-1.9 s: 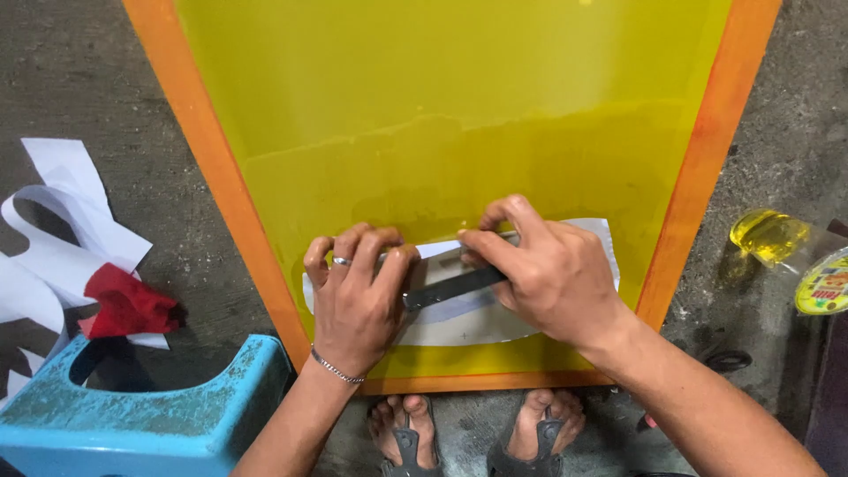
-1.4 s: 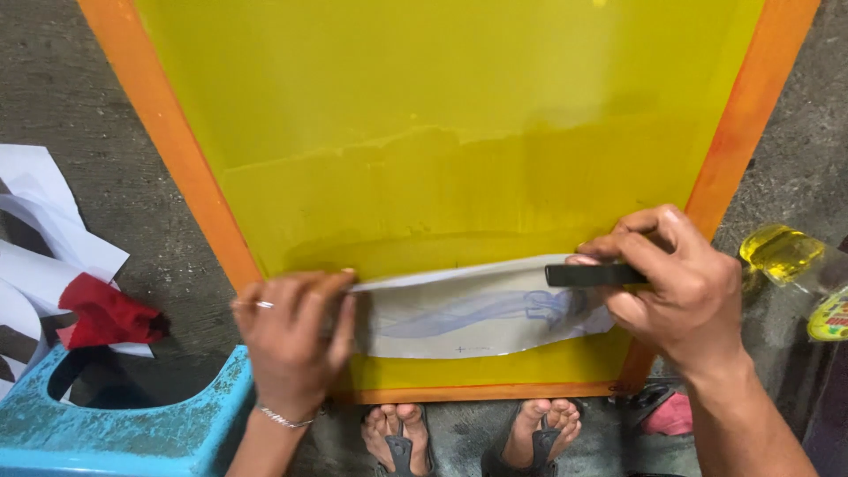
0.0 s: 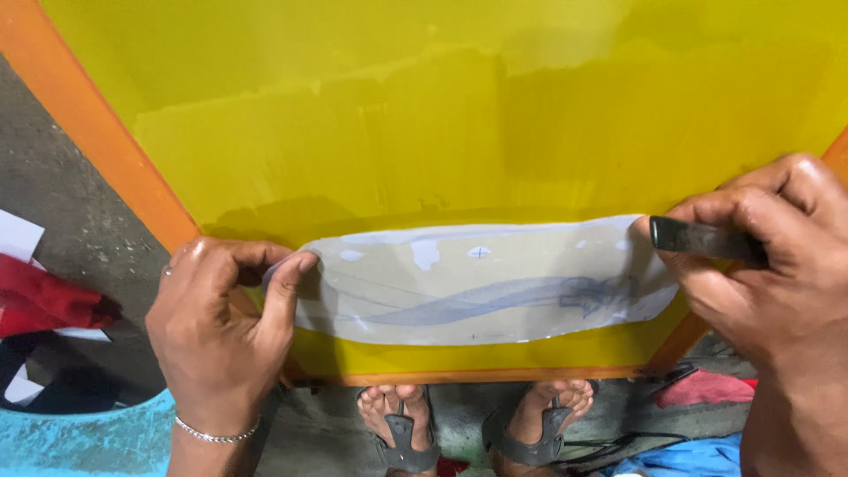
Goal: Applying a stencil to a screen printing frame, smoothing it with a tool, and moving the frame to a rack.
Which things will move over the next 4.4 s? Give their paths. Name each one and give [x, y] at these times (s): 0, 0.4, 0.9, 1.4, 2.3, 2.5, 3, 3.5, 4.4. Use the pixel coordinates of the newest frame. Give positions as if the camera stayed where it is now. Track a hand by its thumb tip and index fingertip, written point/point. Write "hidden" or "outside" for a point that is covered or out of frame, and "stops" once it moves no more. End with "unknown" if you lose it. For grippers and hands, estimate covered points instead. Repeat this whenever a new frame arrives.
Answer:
flat black smoothing strip: [722, 242] [723, 238] [703, 235] [705, 231] [696, 229] [695, 231] [709, 233] [728, 245] [729, 252]
left hand: [304, 250]/[277, 266] [299, 282]/[267, 292] [306, 302]/[262, 333] [302, 301]/[265, 327] [300, 300]/[261, 325] [302, 300]/[261, 323] [306, 305]/[262, 331] [301, 297]/[269, 320] [301, 295]/[275, 318]
right hand: [651, 214]/[679, 214] [660, 228]/[707, 248] [657, 234]/[701, 256] [660, 234]/[701, 255] [652, 236]/[701, 259] [650, 236]/[703, 261] [659, 241]/[710, 261] [676, 215]/[715, 249] [669, 221]/[702, 248]

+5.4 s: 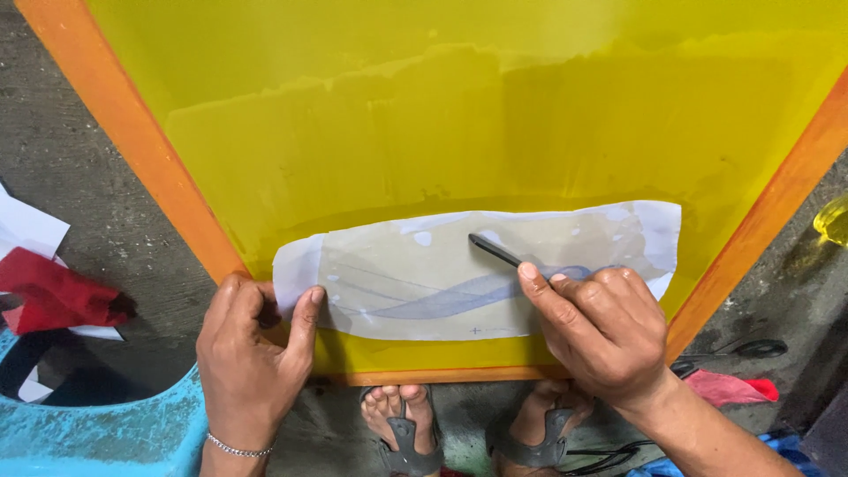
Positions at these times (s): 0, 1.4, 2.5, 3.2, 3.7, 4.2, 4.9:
flat black smoothing strip: [517, 262] [741, 250] [752, 190] [752, 185] [743, 169] [736, 170] [732, 169]
right hand: [534, 286]/[527, 274] [657, 216]/[721, 296] [682, 204]/[698, 221] [681, 203]/[697, 217] [678, 185]/[698, 206] [676, 185]/[697, 207] [680, 188]/[701, 213]

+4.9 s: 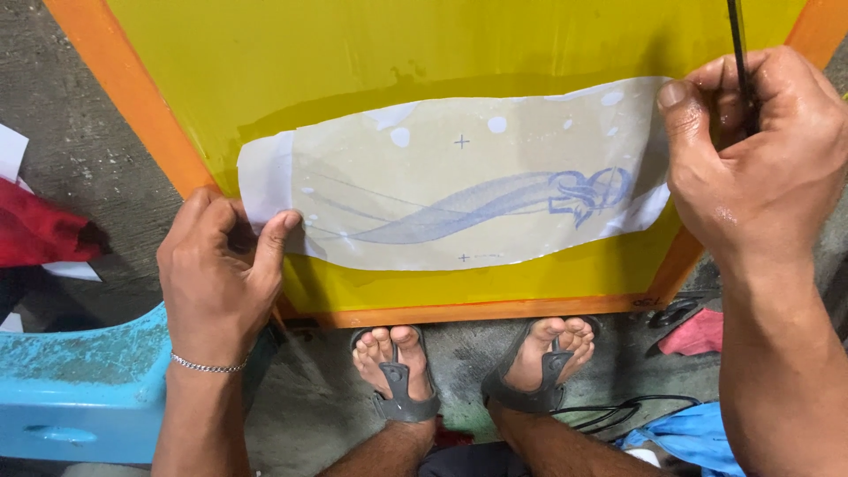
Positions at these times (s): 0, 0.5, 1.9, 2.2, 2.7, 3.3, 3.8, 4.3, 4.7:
flat black smoothing strip: [739, 53] [742, 45] [365, 295] [322, 259] [339, 266] [386, 280] [433, 337] [367, 274] [331, 234]
left hand: [290, 210]/[246, 241] [290, 211]/[246, 240] [381, 317]/[358, 281] [381, 315]/[358, 275] [377, 318]/[361, 277] [404, 358]/[388, 314] [415, 357]/[397, 350] [416, 361]/[421, 327] [412, 361]/[426, 307]
right hand: [682, 84]/[704, 109] [679, 84]/[705, 99] [393, 301]/[381, 293] [330, 265]/[328, 262] [350, 272]/[333, 269] [405, 292]/[376, 247] [428, 357]/[436, 330] [362, 284]/[362, 279] [307, 250]/[333, 244]

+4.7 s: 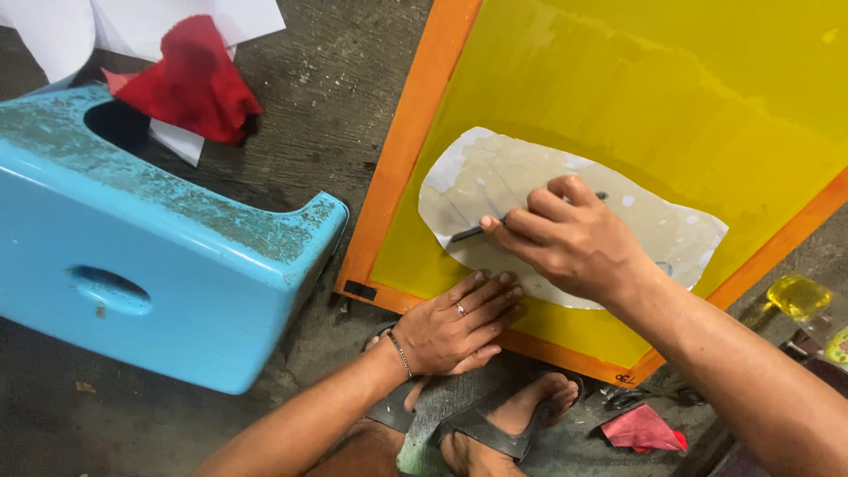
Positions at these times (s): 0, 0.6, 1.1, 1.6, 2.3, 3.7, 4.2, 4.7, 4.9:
flat black smoothing strip: [517, 220] [512, 226] [480, 201] [470, 167] [470, 224] [566, 211] [555, 205] [593, 220] [607, 226]
left hand: [503, 350]/[520, 312] [505, 352]/[518, 312] [500, 354]/[515, 313] [502, 356]/[514, 314] [434, 263]/[444, 230] [461, 208]/[477, 157] [493, 188]/[512, 135] [489, 186]/[505, 135] [489, 188]/[504, 135]
right hand: [494, 224]/[503, 229] [480, 242]/[493, 247] [450, 204]/[462, 218] [442, 158]/[443, 183] [481, 235]/[463, 218] [564, 222]/[570, 207] [554, 213]/[559, 197] [591, 228]/[596, 217] [608, 232]/[610, 221]

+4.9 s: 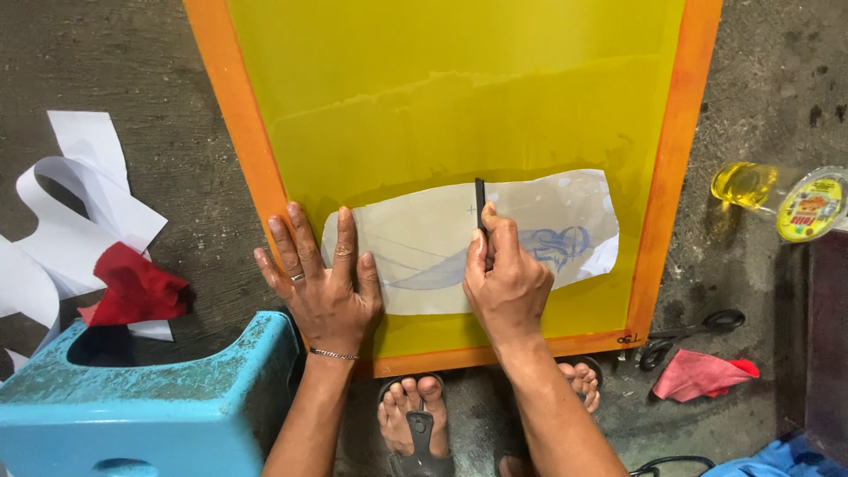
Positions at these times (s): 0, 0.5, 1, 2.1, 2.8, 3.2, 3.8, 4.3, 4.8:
flat black smoothing strip: [482, 231] [518, 227] [547, 224] [581, 230] [618, 255] [601, 288] [499, 302] [670, 254] [661, 284]
left hand: [367, 253]/[350, 210] [367, 253]/[350, 210] [369, 252]/[350, 209] [372, 253]/[353, 209] [372, 254]/[351, 209] [455, 251]/[464, 200] [556, 207]/[598, 188] [574, 223]/[623, 190] [597, 227]/[636, 206]
right hand: [487, 235]/[482, 226] [523, 231]/[521, 219] [552, 230]/[549, 219] [590, 227]/[592, 213] [626, 253]/[634, 246] [608, 283]/[636, 269] [495, 316]/[496, 295] [667, 263]/[672, 237] [657, 274]/[651, 255]

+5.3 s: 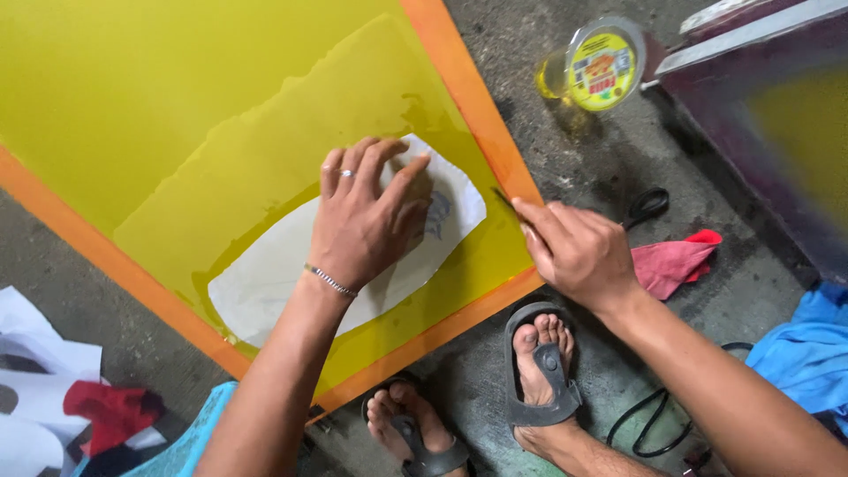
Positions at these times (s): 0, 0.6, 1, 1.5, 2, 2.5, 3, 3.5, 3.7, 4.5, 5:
flat black smoothing strip: [519, 215] [409, 306] [429, 286] [445, 265] [466, 243] [472, 237] [490, 235] [515, 260] stops
clear oil container with yellow label: [592, 69] [592, 69] [592, 69] [592, 69] [592, 69] [592, 69] [592, 69] [592, 69] [592, 69] [579, 195] [542, 207]
left hand: [418, 203]/[424, 161] [339, 274]/[332, 269] [381, 287]/[368, 282] [384, 290]/[371, 282] [383, 292]/[369, 279] [378, 295]/[369, 283] [376, 294]/[369, 283] [472, 185]/[469, 185] [479, 187]/[476, 183] [477, 195]/[471, 198] [470, 190]/[465, 200]
right hand: [525, 226]/[513, 205] [429, 329]/[404, 309] [444, 302]/[417, 275] [456, 290]/[440, 267] [478, 265]/[464, 245] [484, 257]/[473, 230] [494, 250]/[493, 215] [544, 209]/[563, 195] [532, 119]/[646, 37] [543, 211]/[573, 156] [523, 224]/[525, 169]

